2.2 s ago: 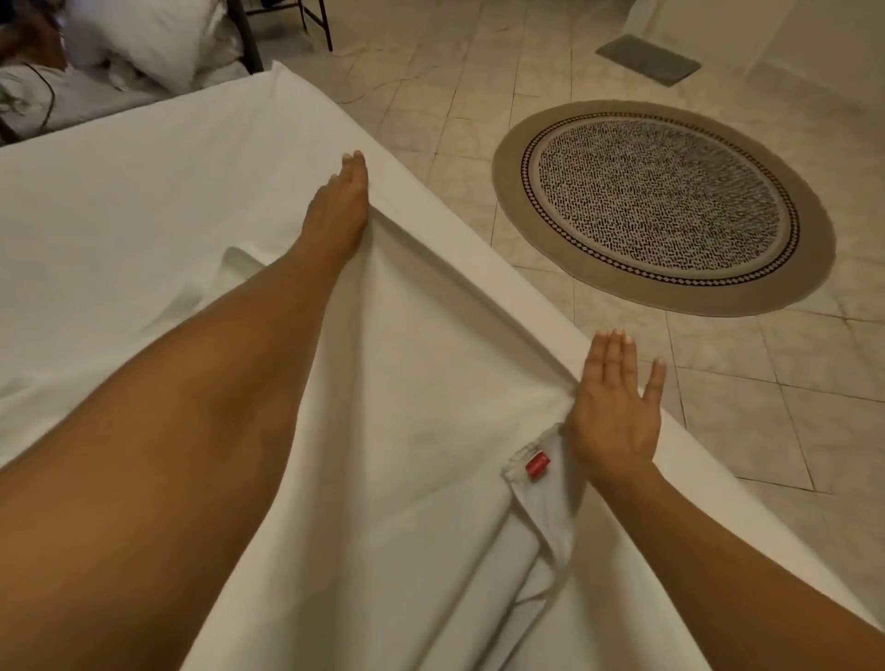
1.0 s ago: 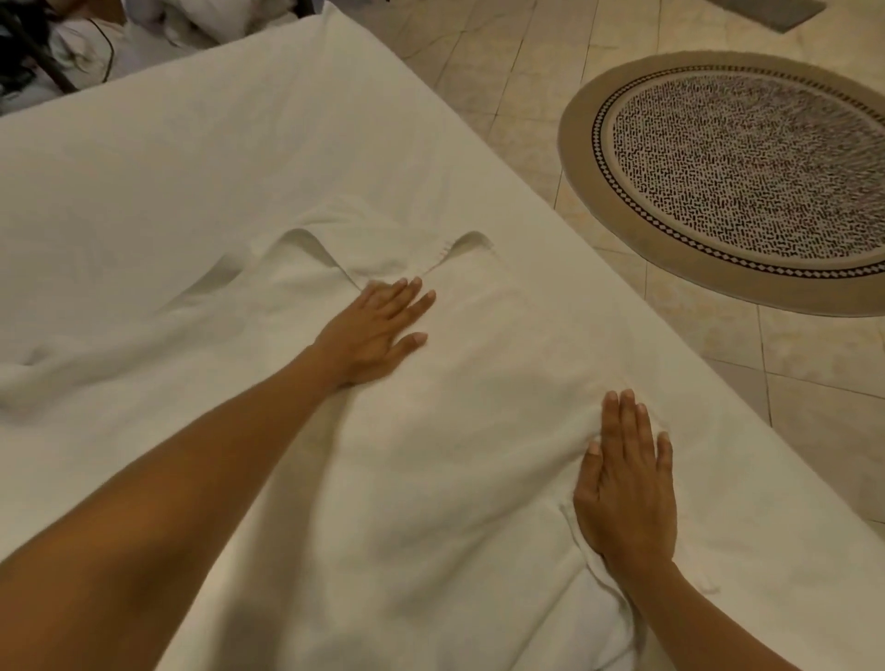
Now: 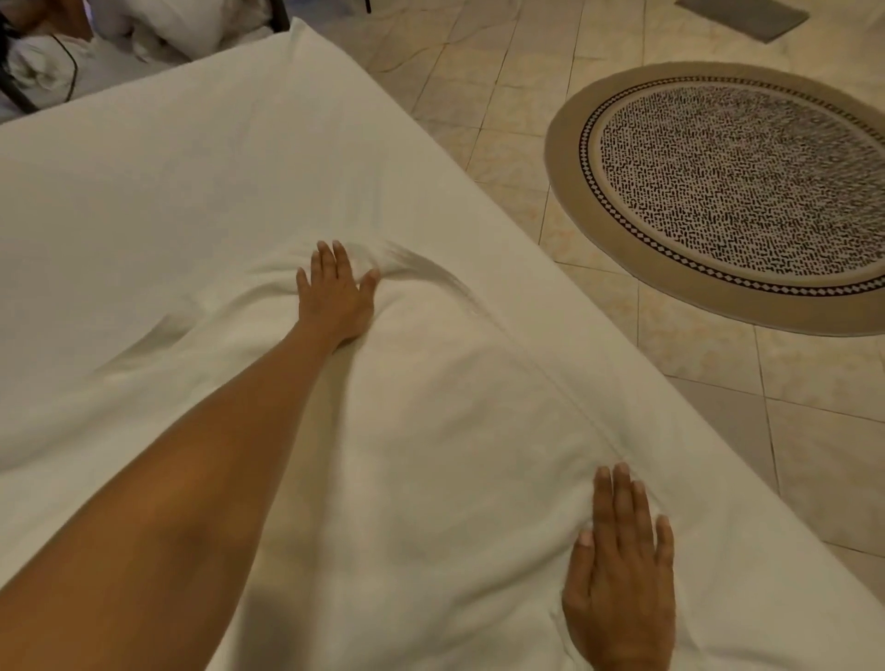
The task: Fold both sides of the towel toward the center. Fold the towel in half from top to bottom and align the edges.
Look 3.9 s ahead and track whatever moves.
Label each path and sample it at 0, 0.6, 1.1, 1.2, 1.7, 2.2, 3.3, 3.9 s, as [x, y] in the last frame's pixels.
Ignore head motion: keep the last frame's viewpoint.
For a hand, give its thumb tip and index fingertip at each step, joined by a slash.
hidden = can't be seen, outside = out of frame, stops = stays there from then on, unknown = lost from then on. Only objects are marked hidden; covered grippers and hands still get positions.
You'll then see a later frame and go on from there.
white towel: [277, 505] [253, 597] outside outside outside outside outside outside
left hand: [371, 271]/[332, 244] [408, 378]/[376, 337] [539, 660]/[482, 577] outside/[523, 611] outside outside outside outside
right hand: [590, 530]/[606, 474] [591, 530]/[607, 469] [626, 614]/[595, 539] [656, 613]/[606, 558] [820, 637]/[752, 564] outside/[678, 600] outside outside

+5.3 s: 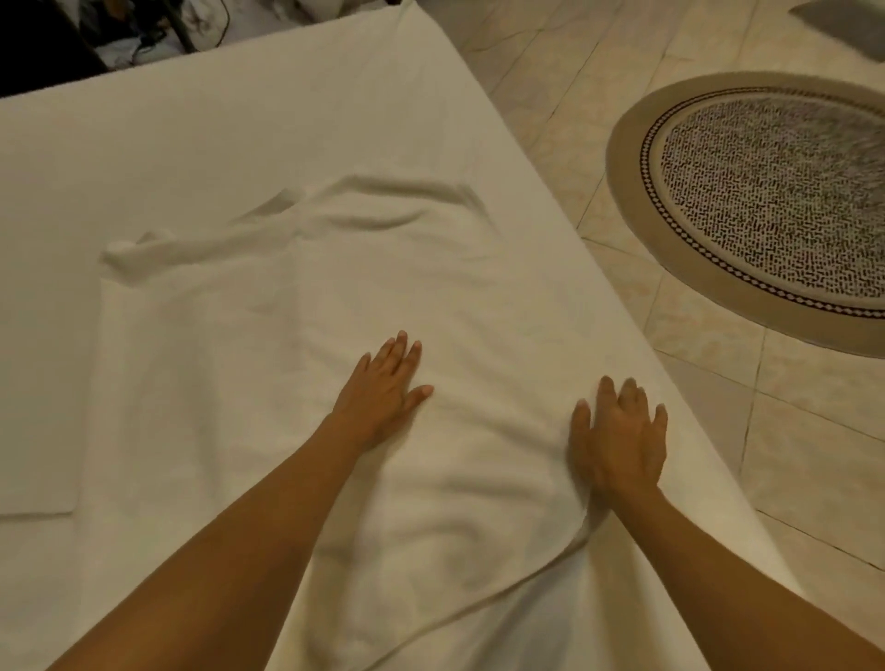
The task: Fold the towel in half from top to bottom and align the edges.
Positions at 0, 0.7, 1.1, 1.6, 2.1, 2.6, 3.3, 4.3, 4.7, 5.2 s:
white towel: [307, 408] [367, 347] [359, 345] [355, 340] [364, 334] [364, 340] [275, 388] [219, 461] [199, 471] [194, 456]
left hand: [429, 383]/[417, 336] [485, 248]/[498, 200] [471, 233]/[476, 206] [461, 225]/[460, 208] [444, 234]/[451, 214] [428, 207]/[432, 208] [332, 226]/[351, 216] [52, 295]/[99, 284] [46, 332]/[83, 294] [146, 411]/[140, 370]
right hand: [587, 399]/[612, 379] [575, 409]/[613, 385] [577, 406]/[616, 383] [577, 405]/[616, 384] [577, 405]/[615, 383] [587, 390]/[610, 380] [548, 443]/[568, 411] outside/[180, 568] outside/[130, 578] [153, 565]/[184, 510]

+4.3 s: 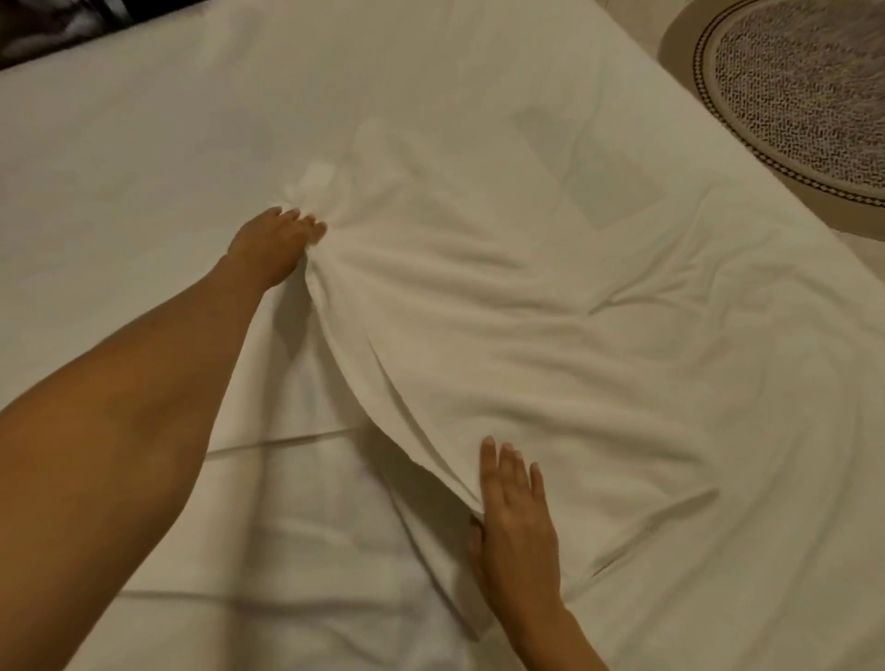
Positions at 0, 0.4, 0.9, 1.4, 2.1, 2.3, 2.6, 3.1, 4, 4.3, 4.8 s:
white towel: [498, 367] [463, 382] [452, 371] [453, 373] [453, 373] [453, 373] [456, 368] [448, 360] [473, 386] [489, 421] [446, 330]
left hand: [285, 234]/[313, 222] [271, 274]/[293, 234] [387, 338]/[362, 304] [404, 391]/[374, 353] [572, 595]/[499, 514] [558, 595]/[500, 512] [534, 568]/[498, 512] [486, 607]/[480, 531] [532, 655]/[527, 558] outside/[538, 580] [370, 382]/[360, 310]
right hand: [477, 543]/[493, 459] [391, 569]/[426, 479] [449, 465]/[459, 418] [479, 460]/[478, 413] [647, 537]/[610, 463] [651, 549]/[609, 462] [641, 527]/[602, 454] [640, 473]/[590, 439] [739, 489]/[647, 467] [758, 516]/[657, 476] [576, 266]/[512, 213]

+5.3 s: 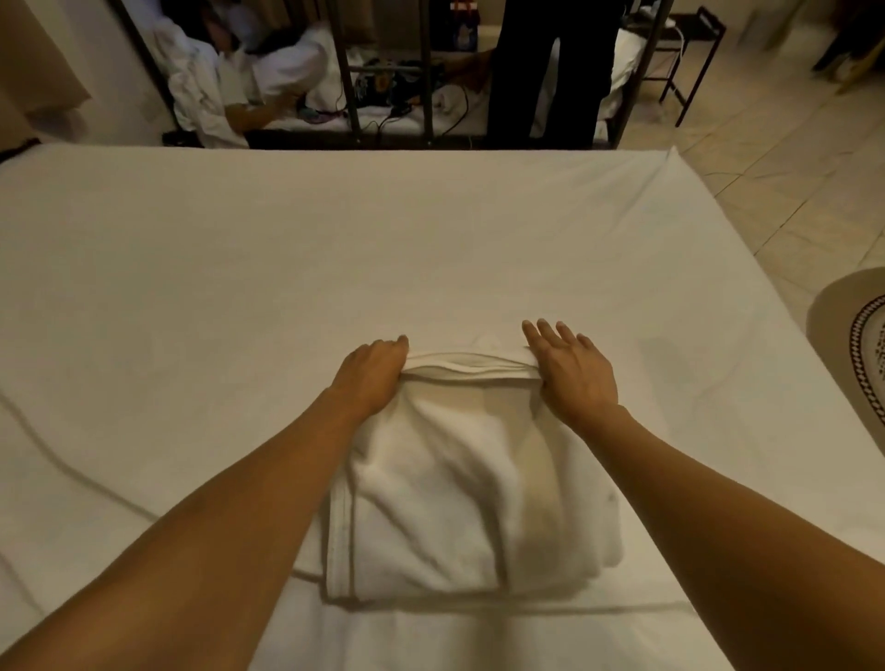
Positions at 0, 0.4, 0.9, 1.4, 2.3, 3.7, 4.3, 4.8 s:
white towel: [470, 477] [468, 445] [467, 438] [467, 438] [468, 420] stops
left hand: [386, 365]/[402, 328] [450, 383]/[435, 351] [445, 392]/[428, 361] [448, 515]/[425, 461] [367, 581]/[381, 513] [367, 552]/[354, 559] [400, 585]/[394, 576] [382, 575]/[375, 573]
right hand: [559, 360]/[531, 310] [497, 394]/[496, 360] [497, 395]/[498, 362] [518, 479]/[514, 441] [584, 549]/[575, 506] [584, 534]/[600, 554] [597, 551]/[600, 566] [607, 555]/[609, 561]

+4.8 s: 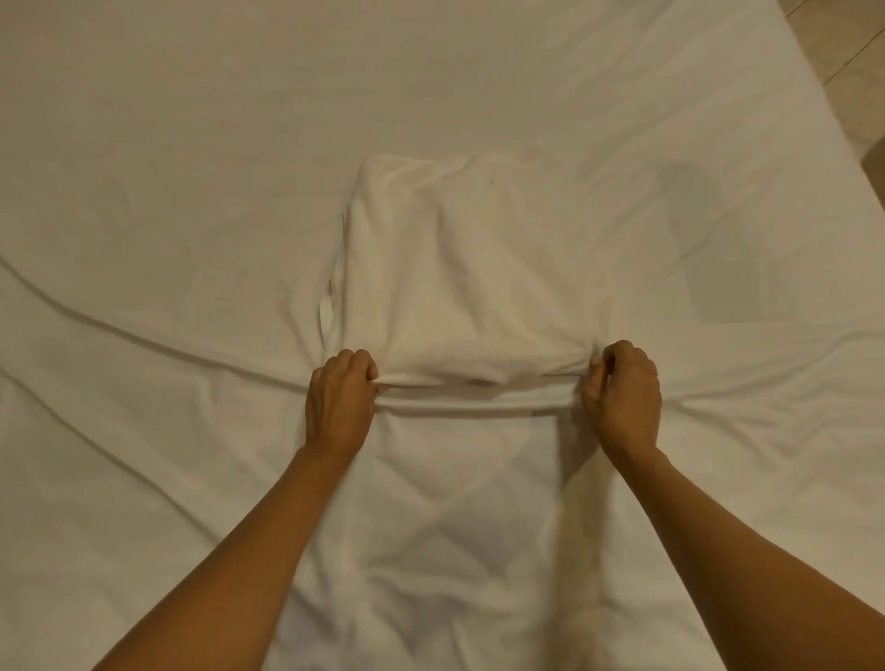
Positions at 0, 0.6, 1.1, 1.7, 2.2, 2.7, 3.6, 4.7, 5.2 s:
white towel: [467, 270] [461, 271] [471, 251] [487, 410] [489, 424] [484, 399] [473, 306] stops
left hand: [377, 389]/[369, 385] [408, 378]/[405, 300] [369, 315]/[386, 263] [358, 563]/[388, 477] [388, 620]/[407, 516] [363, 502]/[383, 485] [400, 225]/[384, 192] [381, 349]/[355, 337] [357, 333]/[347, 336]
right hand: [601, 361]/[603, 367] [523, 376]/[522, 306] [568, 324]/[541, 275] [641, 556]/[583, 476] [622, 594]/[564, 498] [640, 480]/[624, 451] [543, 227]/[541, 205] [554, 337]/[603, 278] [588, 315]/[590, 311]

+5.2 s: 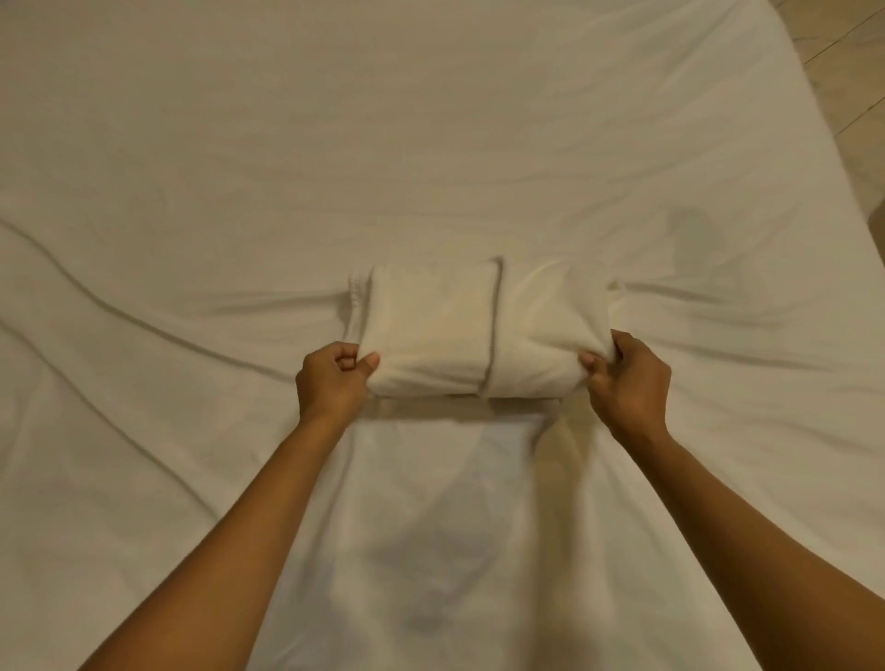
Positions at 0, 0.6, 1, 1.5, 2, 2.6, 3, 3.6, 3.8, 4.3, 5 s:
white towel: [484, 329] [482, 338] [483, 333] [479, 341] [485, 338] [483, 344] [491, 344] [482, 350] [482, 350] [489, 353] [504, 387]
left hand: [373, 353]/[363, 354] [400, 406]/[396, 398] [386, 384]/[384, 389] [369, 388]/[368, 386] [393, 279]/[379, 269] [388, 282]/[389, 276] [433, 285]/[415, 262] [454, 390]/[434, 335] [508, 334]/[485, 285] [566, 330]/[625, 305] [562, 350]/[592, 324]
right hand: [588, 354]/[592, 349] [594, 386]/[594, 393] [609, 388]/[606, 393] [625, 378]/[621, 387] [592, 264]/[614, 260] [579, 291]/[582, 283] [577, 276]/[587, 263] [537, 368]/[546, 323] [582, 344]/[633, 335] [561, 362]/[577, 372] [555, 395]/[586, 377]

